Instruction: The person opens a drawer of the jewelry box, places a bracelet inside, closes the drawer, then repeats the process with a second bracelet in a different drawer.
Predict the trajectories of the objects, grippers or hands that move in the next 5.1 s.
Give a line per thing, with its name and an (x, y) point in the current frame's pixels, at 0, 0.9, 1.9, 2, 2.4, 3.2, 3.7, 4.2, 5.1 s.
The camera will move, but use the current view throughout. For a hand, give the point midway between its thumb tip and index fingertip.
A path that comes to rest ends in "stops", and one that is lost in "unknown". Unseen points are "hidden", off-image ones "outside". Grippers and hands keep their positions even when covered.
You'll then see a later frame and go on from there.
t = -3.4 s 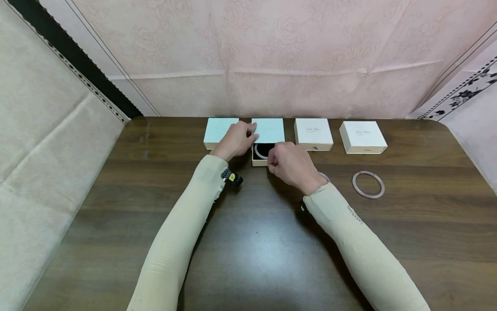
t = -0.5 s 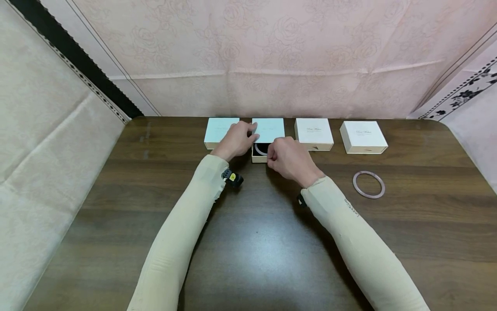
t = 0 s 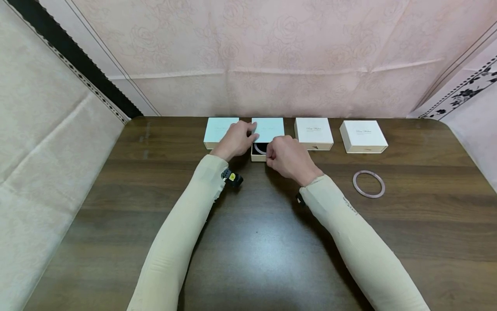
right hand: (269, 162) (268, 160) (268, 158) (268, 158) (268, 156) (268, 155) (268, 153) stops

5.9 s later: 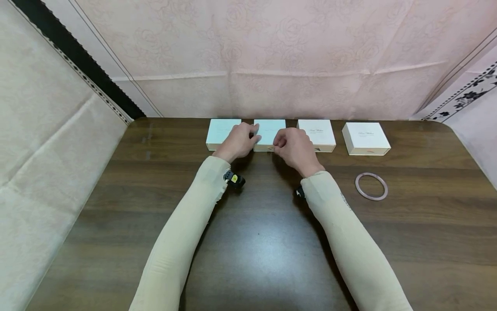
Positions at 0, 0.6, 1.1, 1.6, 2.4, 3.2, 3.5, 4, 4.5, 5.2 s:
left hand: (255, 139) (257, 140) (259, 138) (259, 131) (274, 118) (302, 134) (303, 138) stops
right hand: (273, 148) (275, 145) (274, 145) (275, 146) (293, 141) (318, 146) (319, 150) stops

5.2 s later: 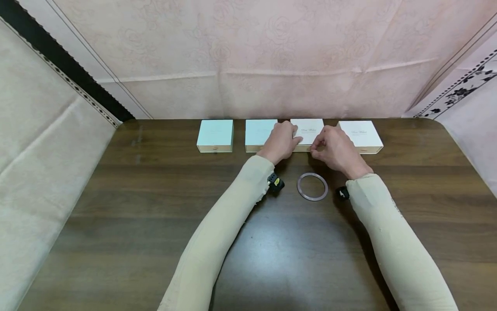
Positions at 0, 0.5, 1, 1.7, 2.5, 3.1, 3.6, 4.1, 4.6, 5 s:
right hand: (311, 152) (311, 152) (312, 153) (312, 154) (312, 155) (312, 157) (313, 157) (314, 159) stops

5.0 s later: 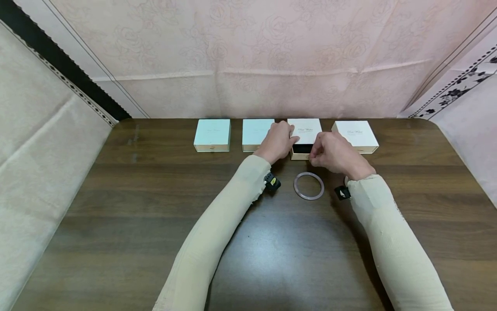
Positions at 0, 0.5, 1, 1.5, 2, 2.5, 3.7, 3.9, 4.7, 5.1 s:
right hand: (311, 162) (311, 163) (311, 164) (312, 166) (313, 167) (313, 170) (314, 170) (315, 171) (308, 195) (309, 199)

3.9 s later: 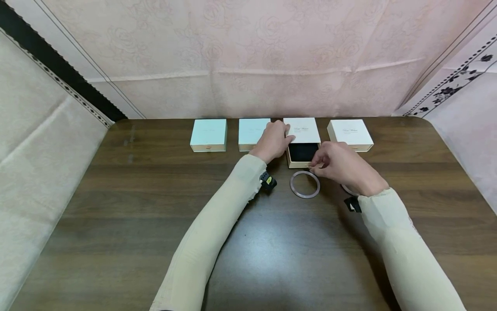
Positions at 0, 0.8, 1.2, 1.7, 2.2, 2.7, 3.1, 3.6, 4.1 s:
pale lilac bangle: (304, 184) (304, 184) (305, 184) (306, 186) (307, 186) (311, 182) (311, 179) (311, 172) (310, 166)
right hand: (311, 170) (304, 194) (304, 197) (309, 200) (311, 199) (314, 196) (316, 193) (315, 184) (313, 178)

